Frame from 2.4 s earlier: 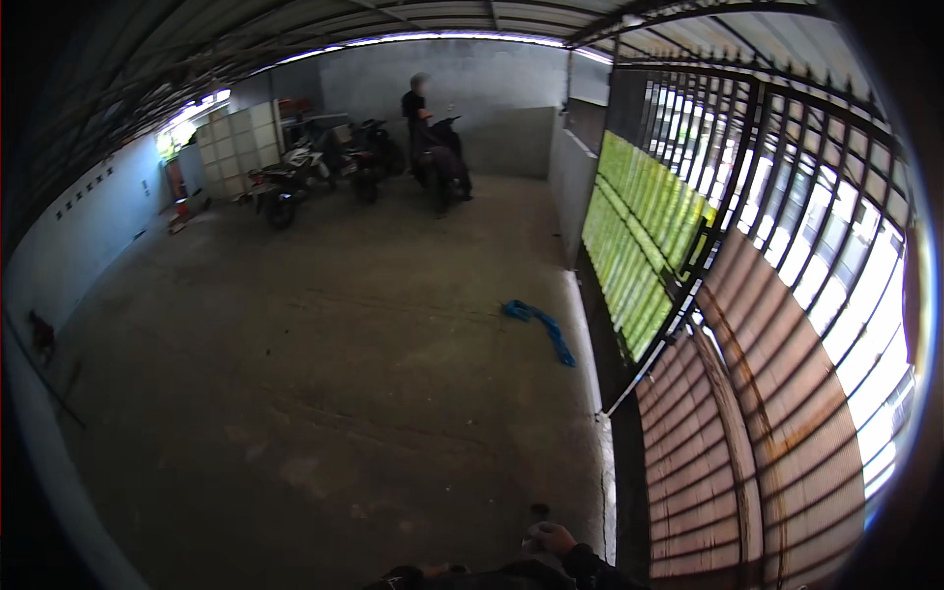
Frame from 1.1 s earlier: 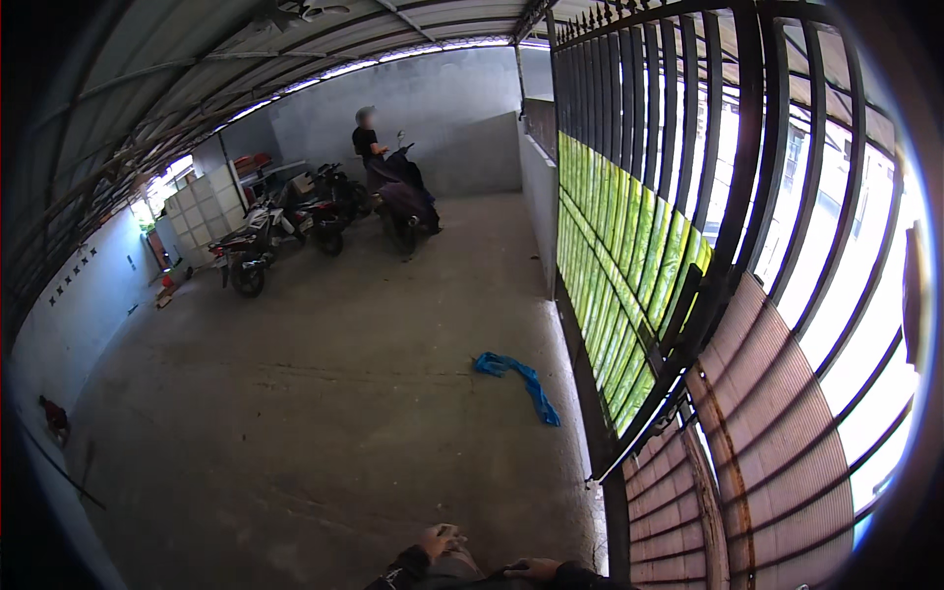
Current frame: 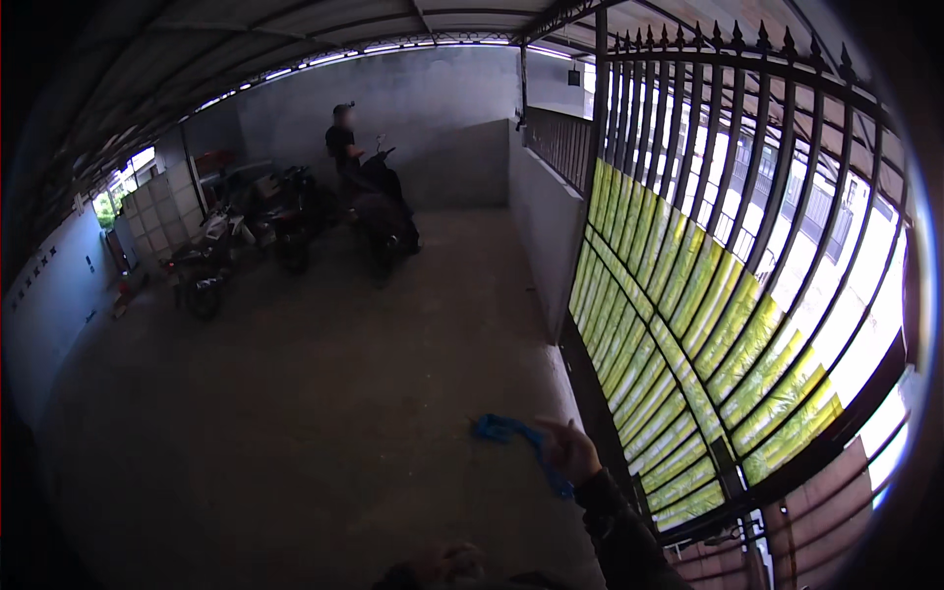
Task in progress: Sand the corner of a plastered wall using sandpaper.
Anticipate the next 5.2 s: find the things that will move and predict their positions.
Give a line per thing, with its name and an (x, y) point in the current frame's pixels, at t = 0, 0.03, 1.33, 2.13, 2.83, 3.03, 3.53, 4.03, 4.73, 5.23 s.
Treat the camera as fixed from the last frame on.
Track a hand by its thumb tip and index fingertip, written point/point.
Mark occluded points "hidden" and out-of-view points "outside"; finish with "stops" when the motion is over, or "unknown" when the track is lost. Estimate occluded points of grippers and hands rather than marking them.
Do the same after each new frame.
folded piece of sandpaper: hidden hidden hidden hidden (529, 267) (537, 378) (297, 388) (314, 497) outside hidden
left hand: (468, 554)/(472, 554) (462, 537)/(472, 537) (468, 352)/(474, 350) (508, 275)/(518, 278) (557, 267)/(570, 273) (503, 291)/(516, 304) (371, 375)/(367, 384) (376, 400)/(377, 396) (492, 540)/(475, 545) outside
right hand: (573, 418)/(537, 422) (562, 423)/(528, 428) (553, 333)/(542, 351) (503, 296)/(491, 301) (546, 267)/(545, 268) (538, 388)/(556, 377) (290, 380)/(308, 379) (328, 371)/(348, 377) outside outside

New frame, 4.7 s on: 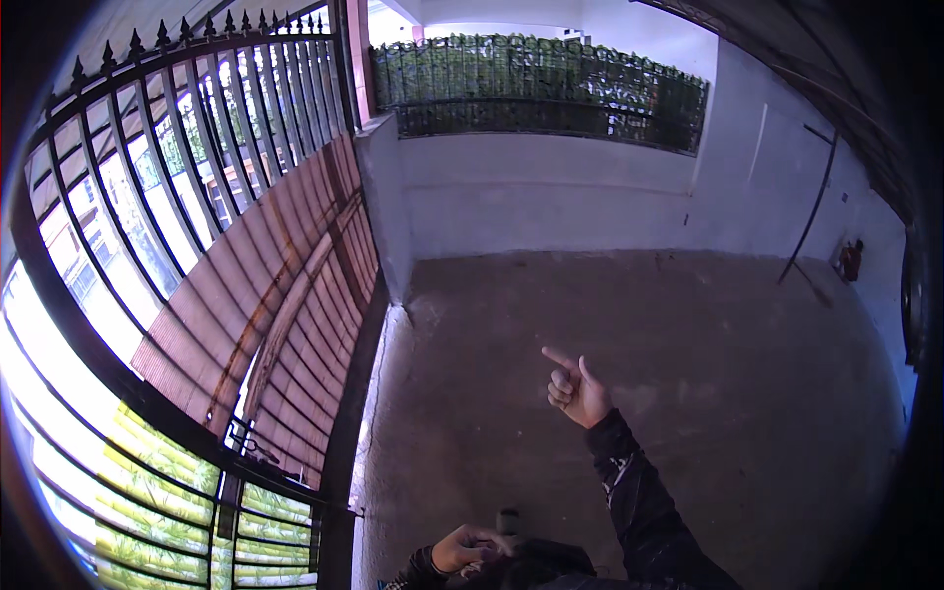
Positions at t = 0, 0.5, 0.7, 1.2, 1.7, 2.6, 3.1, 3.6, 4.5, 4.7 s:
folded piece of sandpaper: (566, 386) (530, 305) (519, 281) hidden hidden (413, 144) (404, 129) (407, 129) (395, 153) (389, 157)
left hand: (491, 551)/(507, 545) (426, 391)/(433, 388) (462, 366)/(468, 366) (382, 259)/(384, 261) (412, 248)/(410, 248) (413, 144)/(411, 147) (403, 133)/(401, 128) (410, 134)/(408, 129) (392, 156)/(390, 155) (385, 158)/(383, 157)
right hand: (585, 353)/(547, 351) (558, 342)/(503, 356) (546, 263)/(505, 270) (454, 224)/(426, 248) (448, 188)/(431, 206) (418, 142)/(417, 144) (409, 130)/(408, 125) (413, 132)/(412, 127) (395, 152)/(391, 152) (389, 156)/(385, 158)

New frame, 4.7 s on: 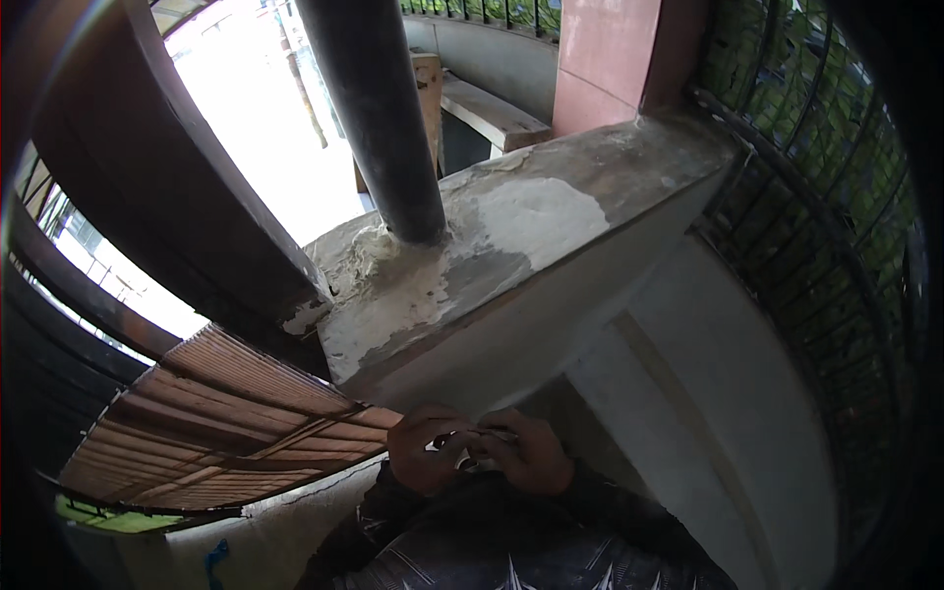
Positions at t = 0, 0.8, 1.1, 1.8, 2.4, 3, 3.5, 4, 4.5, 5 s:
folded piece of sandpaper: (481, 445) (425, 413) (416, 418) (428, 410) (416, 415) (406, 418) (407, 419) (429, 413) (404, 416) (462, 501)
left hand: (469, 437)/(468, 428) (322, 417)/(361, 374) (347, 408)/(366, 389) (335, 417)/(362, 388) (328, 416)/(361, 383) (330, 408)/(359, 383) (327, 412)/(359, 386) (323, 414)/(364, 387) (307, 411)/(361, 375) (380, 492)/(388, 470)
right hand: (483, 446)/(475, 427) (412, 399)/(410, 389) (401, 400)/(401, 390) (397, 397)/(404, 395) (398, 398)/(398, 394) (391, 411)/(400, 407) (385, 406)/(394, 402) (392, 400)/(400, 394) (378, 403)/(387, 396) (466, 494)/(441, 500)

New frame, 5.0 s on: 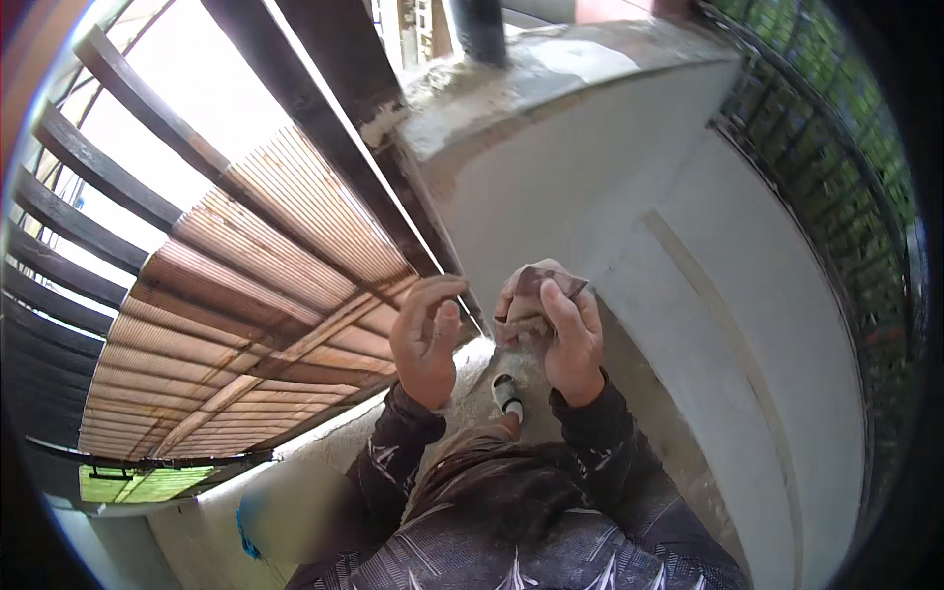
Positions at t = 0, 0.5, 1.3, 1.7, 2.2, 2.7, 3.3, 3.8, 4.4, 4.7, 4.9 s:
folded piece of sandpaper: (543, 289) (594, 494) (609, 562) (611, 557) (599, 545) (456, 543) (538, 565) (581, 536) (584, 561) (578, 549) (576, 524)
left hand: (447, 305)/(455, 283) (570, 495)/(569, 479) (580, 582)/outside (581, 580)/(579, 575) (572, 572)/(576, 573) (464, 562)/(464, 561) (520, 583)/(528, 542) (562, 547)/(566, 509) (556, 569)/(577, 560) (559, 553)/(582, 524) (561, 534)/(577, 512)
right hand: (547, 277)/(520, 293) (589, 510)/(588, 488) outside/(636, 587) (596, 580)/(627, 579) (585, 577)/(601, 573) (476, 578)/(481, 567) (546, 570)/(556, 568) (605, 543)/(617, 541) (588, 556)/(594, 564) (592, 552)/(592, 560) (591, 528)/(591, 523)

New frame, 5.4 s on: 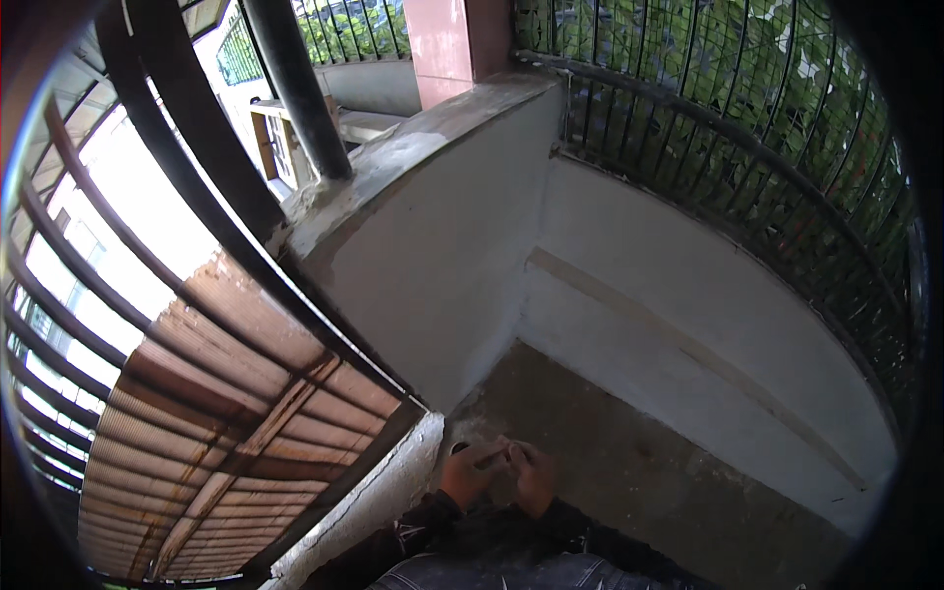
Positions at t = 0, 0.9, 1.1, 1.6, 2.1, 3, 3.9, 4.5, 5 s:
folded piece of sandpaper: (504, 453) (538, 386) (542, 382) (545, 378) (526, 276) (431, 248) (382, 260) (374, 266) (400, 242)
left hand: (506, 466)/(500, 447) (502, 364)/(498, 355) (540, 349)/(538, 346) (524, 343)/(523, 343) (477, 313)/(467, 308) (373, 283)/(350, 264) (317, 279)/(323, 265) (301, 291)/(317, 267) (296, 288)/(316, 268)
right hand: (518, 449)/(509, 446) (545, 399)/(534, 399) (541, 392)/(537, 397) (548, 390)/(534, 393) (525, 264)/(522, 275) (430, 235)/(417, 240) (371, 259)/(377, 256) (364, 258)/(370, 256) (377, 255)/(382, 254)

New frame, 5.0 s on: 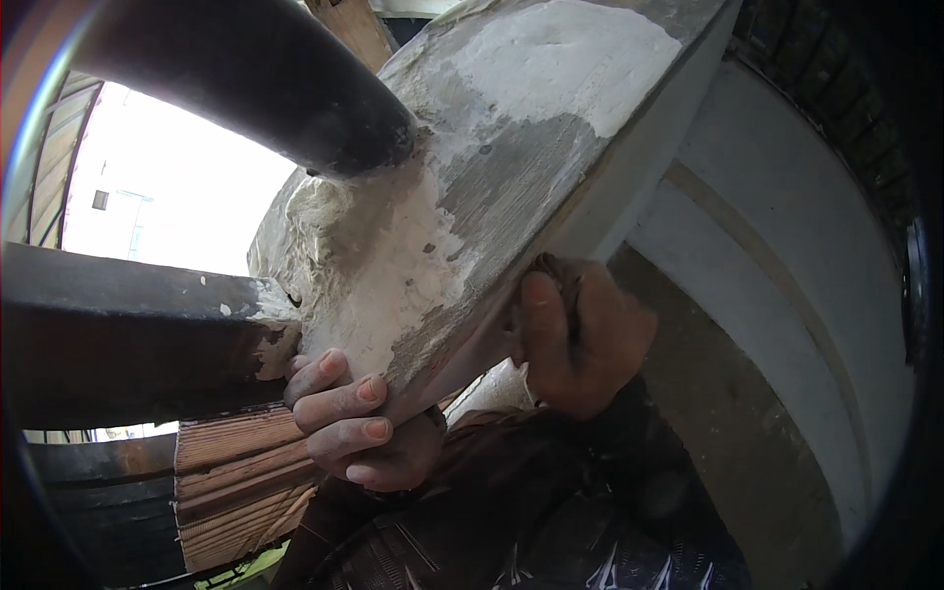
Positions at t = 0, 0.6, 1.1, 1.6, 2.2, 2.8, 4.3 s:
folded piece of sandpaper: (553, 288) (534, 301) (446, 398) (482, 365) (452, 389) (466, 390) (500, 356)
left hand: (354, 485)/(378, 425) (348, 490)/(372, 429) (350, 492)/(375, 422) (321, 506)/(341, 429) (331, 519)/(354, 424) (400, 538)/(381, 406) (358, 537)/(359, 443)
right hand: (504, 322)/(515, 320) (467, 362)/(482, 346) (439, 398)/(449, 385) (444, 385)/(460, 377) (451, 382)/(464, 370) (460, 375)/(473, 375) (475, 389)/(475, 377)

